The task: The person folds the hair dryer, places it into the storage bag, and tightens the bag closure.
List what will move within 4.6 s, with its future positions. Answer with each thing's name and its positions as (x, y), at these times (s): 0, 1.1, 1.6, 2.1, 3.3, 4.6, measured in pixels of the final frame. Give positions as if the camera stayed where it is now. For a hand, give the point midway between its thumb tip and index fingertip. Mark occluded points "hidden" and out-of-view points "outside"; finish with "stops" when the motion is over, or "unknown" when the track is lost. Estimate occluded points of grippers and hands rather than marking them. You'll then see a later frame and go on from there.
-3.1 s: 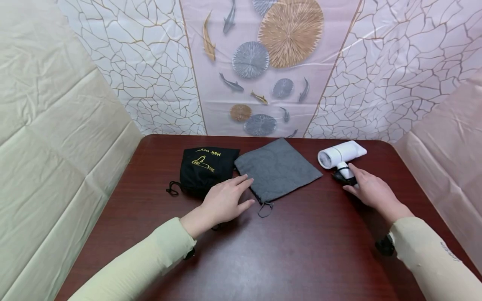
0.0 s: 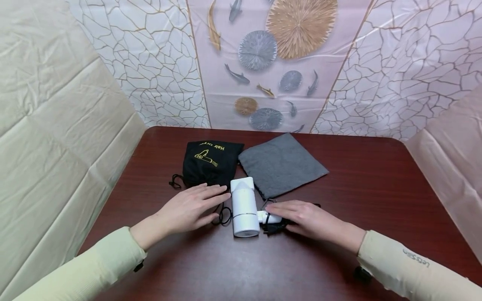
white hair dryer with black cord: (255, 213) (261, 213) (265, 218) (274, 226) (274, 220) (278, 210)
left hand: (229, 205) (252, 209) (259, 218) (270, 230) (266, 227) (271, 219)
right hand: (281, 217) (300, 212) (303, 207) (309, 204) (312, 194) (301, 181)

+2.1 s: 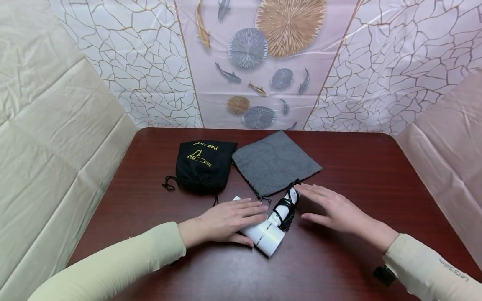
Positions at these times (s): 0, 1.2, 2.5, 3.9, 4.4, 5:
white hair dryer with black cord: (269, 225) (268, 219) (272, 209) (264, 212) stops
left hand: (265, 229) (261, 226) (265, 218) (260, 220) (262, 214) (263, 217)
right hand: (303, 201) (306, 191) (294, 178) (285, 184) (284, 184) (283, 177)

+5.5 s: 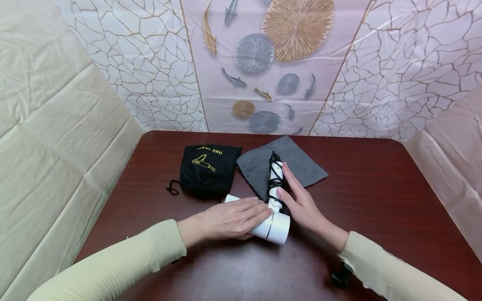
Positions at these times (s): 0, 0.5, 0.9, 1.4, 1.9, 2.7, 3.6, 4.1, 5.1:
white hair dryer with black cord: (270, 211) (269, 209) (268, 208) (266, 207) (271, 212) (267, 212) (264, 215) (254, 217) (252, 227)
left hand: (266, 220) (266, 219) (266, 219) (265, 218) (269, 224) (269, 222) (264, 223) (257, 220) (255, 232)
right hand: (285, 176) (281, 174) (279, 173) (276, 172) (278, 168) (270, 176) (264, 181) (257, 187) (262, 182)

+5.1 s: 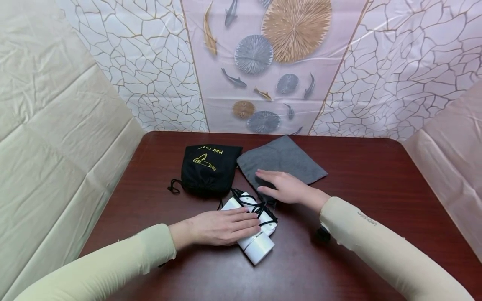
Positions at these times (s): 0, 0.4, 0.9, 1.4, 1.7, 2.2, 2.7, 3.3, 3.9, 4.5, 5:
white hair dryer with black cord: (252, 225) (250, 222) (250, 217) (248, 212) (247, 211) (247, 210) (245, 211) stops
grey drawstring storage bag: (282, 166) (284, 165) (291, 166) (293, 166) (292, 165) (292, 165) stops
left hand: (255, 229) (253, 227) (251, 221) (241, 209) (244, 216) (254, 219) (246, 219) (247, 222) (243, 221) (237, 217) (237, 215)
right hand: (262, 180) (267, 186) (281, 189) (281, 188) (278, 185) (275, 187) (280, 184) (288, 171) (292, 169) stops

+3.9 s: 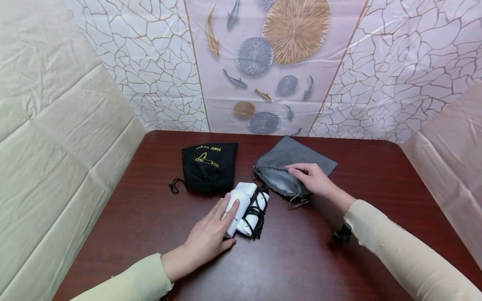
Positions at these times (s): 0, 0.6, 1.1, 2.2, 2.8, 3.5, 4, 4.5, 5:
white hair dryer with black cord: (246, 211) (243, 210) (243, 211) (264, 196) (269, 194) (270, 189) (270, 189) (268, 186) (268, 184)
left hand: (243, 219) (237, 215) (237, 213) (257, 198) (262, 196) (265, 189) (266, 186) (264, 183) (264, 180)
right hand: (291, 169) (291, 169) (293, 168) (294, 166) (291, 168) (290, 169) (288, 171) (286, 177) (290, 178)

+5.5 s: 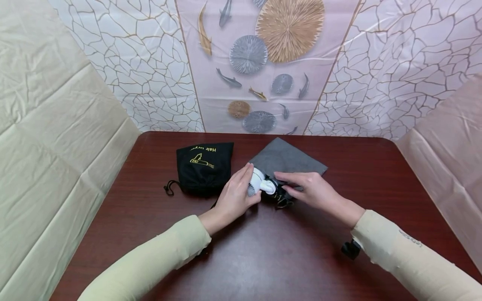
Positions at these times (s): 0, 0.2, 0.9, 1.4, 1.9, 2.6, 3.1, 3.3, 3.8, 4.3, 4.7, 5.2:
left hand: (261, 178) (261, 176) (263, 177) (263, 177) (270, 182) (263, 182) (263, 181) (265, 180) (262, 179) (258, 182) stops
right hand: (285, 180) (283, 180) (283, 182) (284, 183) (284, 189) (283, 190) (285, 184) (288, 184) (298, 181) (310, 191) (310, 199) (311, 196)

